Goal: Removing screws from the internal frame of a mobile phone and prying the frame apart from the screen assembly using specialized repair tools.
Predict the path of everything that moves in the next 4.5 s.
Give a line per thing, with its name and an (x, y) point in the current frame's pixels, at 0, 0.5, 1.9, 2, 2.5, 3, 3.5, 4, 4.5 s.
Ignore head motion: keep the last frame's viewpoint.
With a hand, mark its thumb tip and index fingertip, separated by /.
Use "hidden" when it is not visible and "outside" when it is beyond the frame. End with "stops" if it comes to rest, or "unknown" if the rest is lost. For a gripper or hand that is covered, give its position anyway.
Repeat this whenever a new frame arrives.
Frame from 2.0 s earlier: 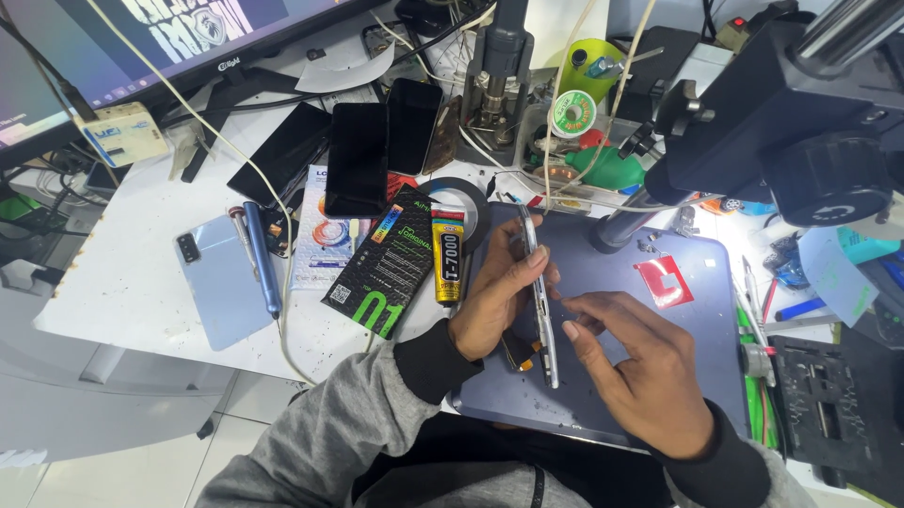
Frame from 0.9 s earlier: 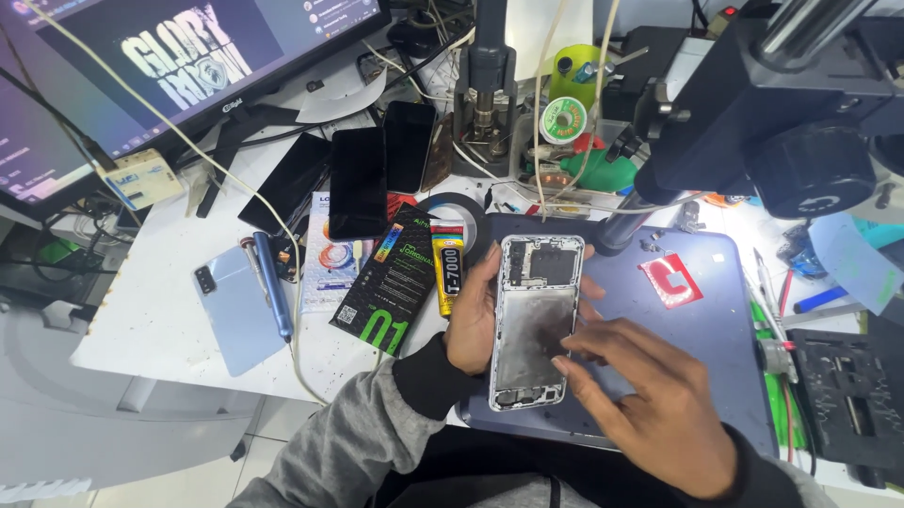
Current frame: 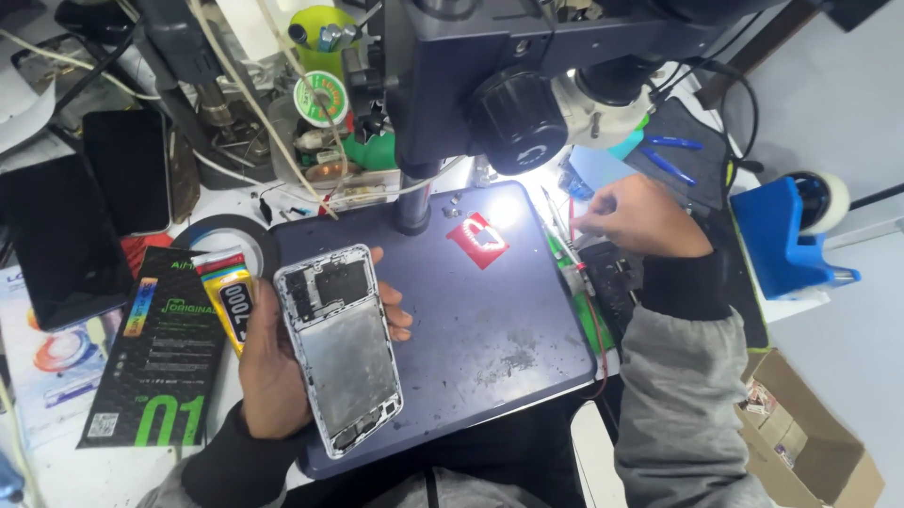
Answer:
opened phone with white frame and screen assembly: (339, 349) (348, 348) (359, 353) (359, 351) (359, 350) (367, 354) (369, 354) (369, 357) (374, 364)
silver precision screwdriver with red cap: hidden (597, 192) (455, 304) (456, 304) (455, 305) (419, 348) (417, 348) (421, 355) (417, 357)
left hand: (256, 279)/(378, 255) (266, 273)/(381, 255) (283, 277)/(395, 259) (284, 276)/(393, 259) (284, 277)/(393, 259) (297, 283)/(399, 264) (302, 286)/(401, 267) (303, 292)/(395, 269) (309, 299)/(398, 273)
right hand: (575, 224)/(594, 234) (621, 214)/(614, 210) (450, 310)/(463, 304) (450, 310)/(460, 301) (448, 310)/(462, 301) (411, 356)/(420, 344) (409, 357)/(421, 346) (409, 369)/(430, 349) (420, 389)/(418, 351)

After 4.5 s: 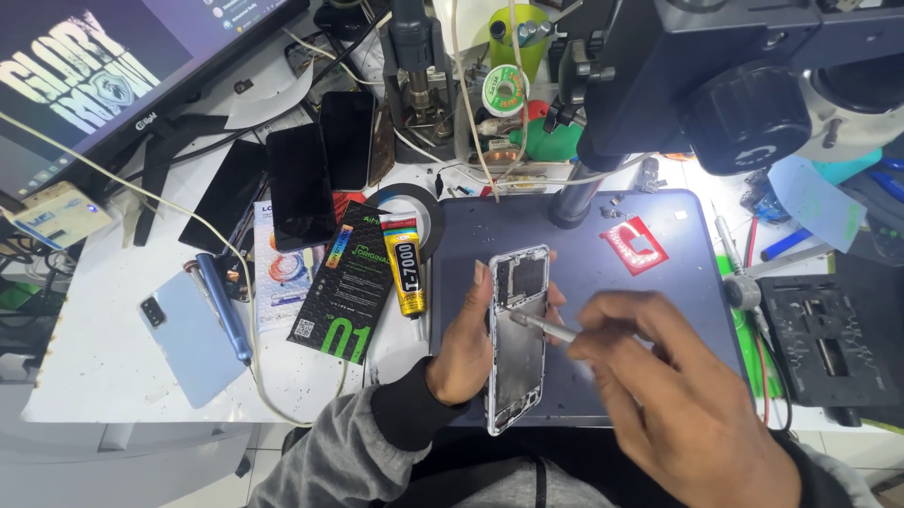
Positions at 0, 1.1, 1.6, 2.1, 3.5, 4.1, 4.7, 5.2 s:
opened phone with white frame and screen assembly: (518, 337) (510, 330) (510, 329) (499, 316) (491, 305) (497, 311) (498, 315) (499, 328)
silver precision screwdriver with red cap: (576, 337) (638, 297) (599, 302) (641, 281) (555, 285) (555, 295) (557, 304) (579, 321)
left hand: (475, 266)/(554, 259) (463, 248)/(550, 251) (459, 245)/(561, 258) (446, 235)/(541, 243) (448, 224)/(533, 240) (459, 230)/(540, 245) (464, 235)/(543, 247) (473, 248)/(541, 253)
right hand: (574, 367)/(578, 332) (630, 306)/(624, 290) (600, 313)/(604, 300) (632, 282)/(631, 276) (556, 291)/(559, 281) (553, 302)/(554, 292) (556, 311)/(560, 302) (567, 339)/(573, 310)

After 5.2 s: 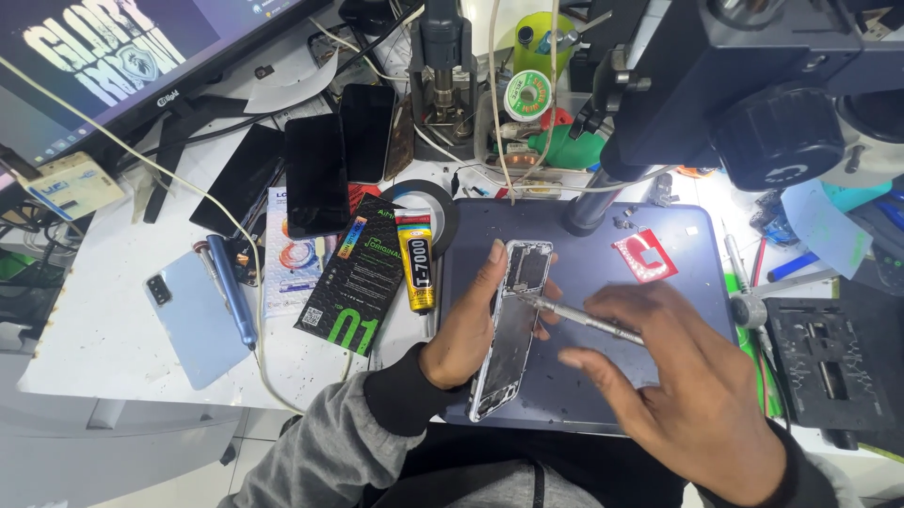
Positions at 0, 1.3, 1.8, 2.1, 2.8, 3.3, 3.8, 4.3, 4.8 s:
opened phone with white frame and screen assembly: (511, 329) (512, 329) (515, 333) (514, 335) (515, 336) (513, 326) (500, 308) (501, 304) (505, 311)
silver precision screwdriver with red cap: (600, 325) (622, 314) (604, 304) (601, 313) (611, 313) (636, 299) (601, 263) (599, 264) (583, 286)
left hand: (492, 248)/(557, 258) (488, 245)/(558, 259) (494, 248)/(567, 267) (498, 251)/(564, 272) (497, 250)/(567, 275) (489, 241)/(562, 266) (466, 223)/(543, 247) (463, 220)/(546, 253) (474, 228)/(556, 255)
right hand: (587, 341)/(594, 314) (616, 323)/(612, 311) (602, 314)/(605, 302) (601, 326)/(609, 322) (601, 331)/(601, 294) (618, 307)/(611, 288) (598, 272)/(591, 262) (595, 271)/(594, 264) (569, 289)/(569, 279)

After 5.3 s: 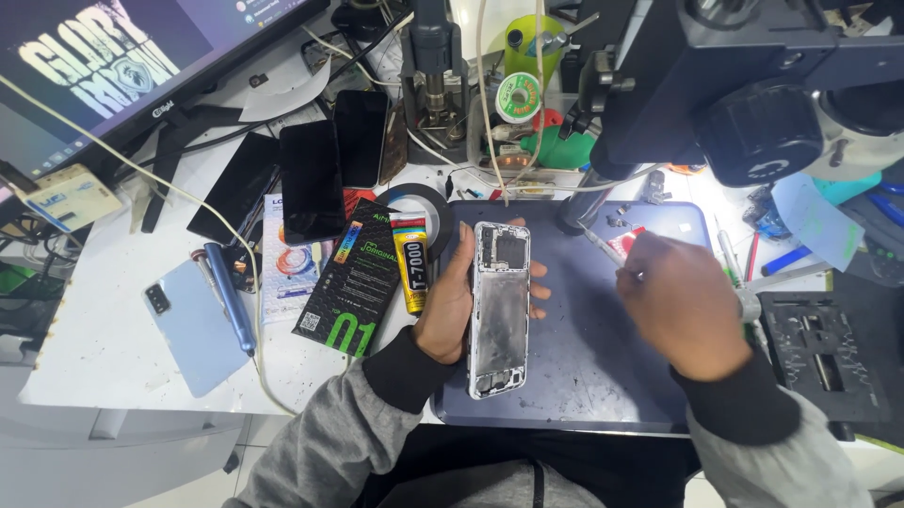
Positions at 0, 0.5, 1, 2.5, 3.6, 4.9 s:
opened phone with white frame and screen assembly: (500, 309) (496, 285) (514, 287) (581, 258) (550, 286) (486, 234)
silver precision screwdriver with red cap: (614, 254) (581, 263) stops
left hand: (461, 228)/(529, 231) (436, 231)/(483, 191) (509, 281)/(491, 186) (491, 236)/(504, 284) (575, 315)/(551, 271) (492, 217)/(447, 162)
right hand: (631, 272)/(641, 278) (491, 360)/(529, 287) (528, 345)/(518, 275) (640, 288)/(635, 276) (612, 302)/(606, 282) (552, 303)/(540, 293)

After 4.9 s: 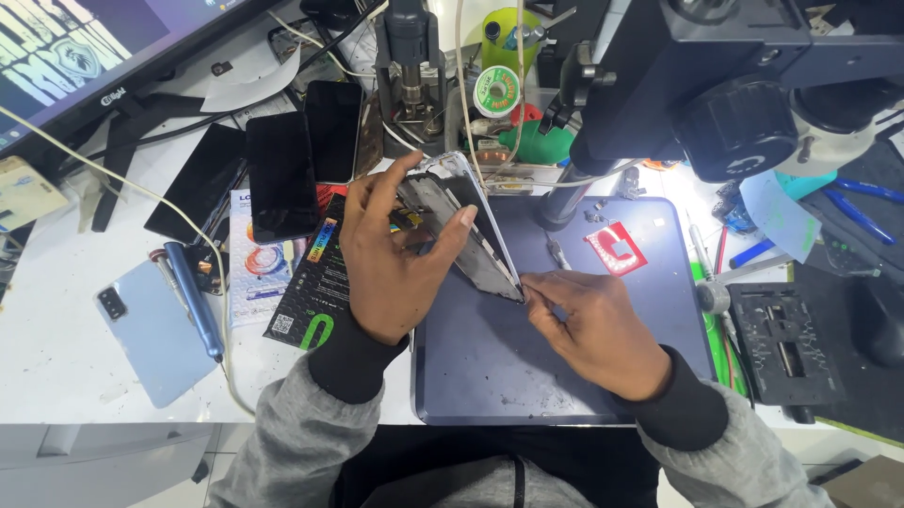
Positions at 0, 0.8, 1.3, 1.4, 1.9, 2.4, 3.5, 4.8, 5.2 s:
opened phone with white frame and screen assembly: (463, 229) (459, 240) (459, 240) (458, 235) (462, 237) (460, 236) (464, 231) (498, 311) (501, 318)
left hand: (469, 211)/(422, 155) (474, 226)/(411, 198) (470, 226)/(403, 198) (458, 221)/(399, 192) (470, 225)/(422, 179) (461, 226)/(423, 171) (480, 230)/(423, 172) (537, 260)/(520, 253) (538, 261)/(522, 257)
right hand: (530, 297)/(518, 288) (533, 288)/(539, 284) (536, 290)/(538, 280) (527, 290)/(532, 277) (526, 293)/(534, 298) (530, 290)/(534, 295) (518, 296)/(523, 265) (563, 266)/(536, 260) (562, 269)/(539, 273)

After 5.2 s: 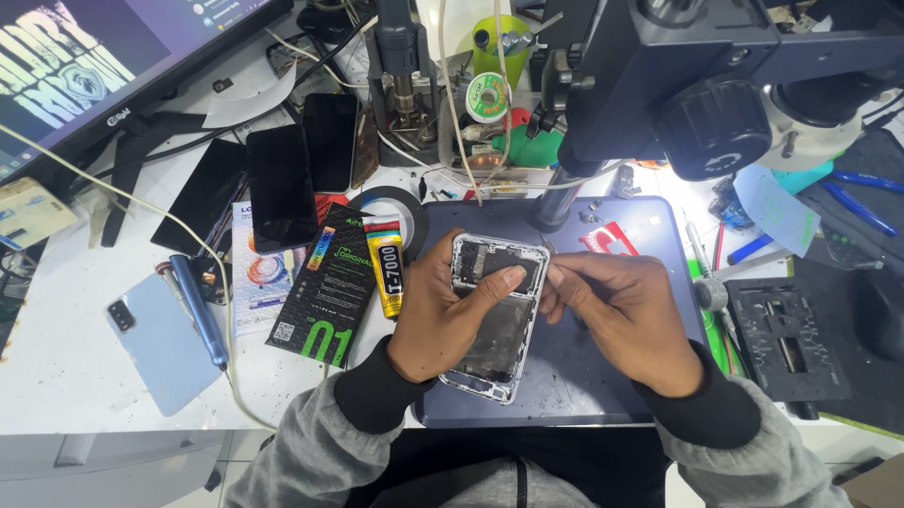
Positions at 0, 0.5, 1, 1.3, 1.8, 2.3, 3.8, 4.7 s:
opened phone with white frame and screen assembly: (493, 319) (508, 325) (508, 328) (499, 347) (487, 353) (480, 359) (453, 228) (449, 229)
left hand: (527, 262)/(511, 258) (533, 267)/(522, 266) (525, 262)/(515, 255) (513, 267)/(521, 260) (515, 275)/(528, 267) (519, 277)/(529, 285) (520, 261)/(453, 212) (514, 258)/(447, 210)
right hand: (553, 270)/(530, 274) (563, 288)/(545, 277) (566, 281)/(547, 271) (549, 288)/(540, 275) (555, 290)/(532, 254) (552, 289)/(531, 260) (531, 280)/(515, 275) (529, 278)/(516, 273)

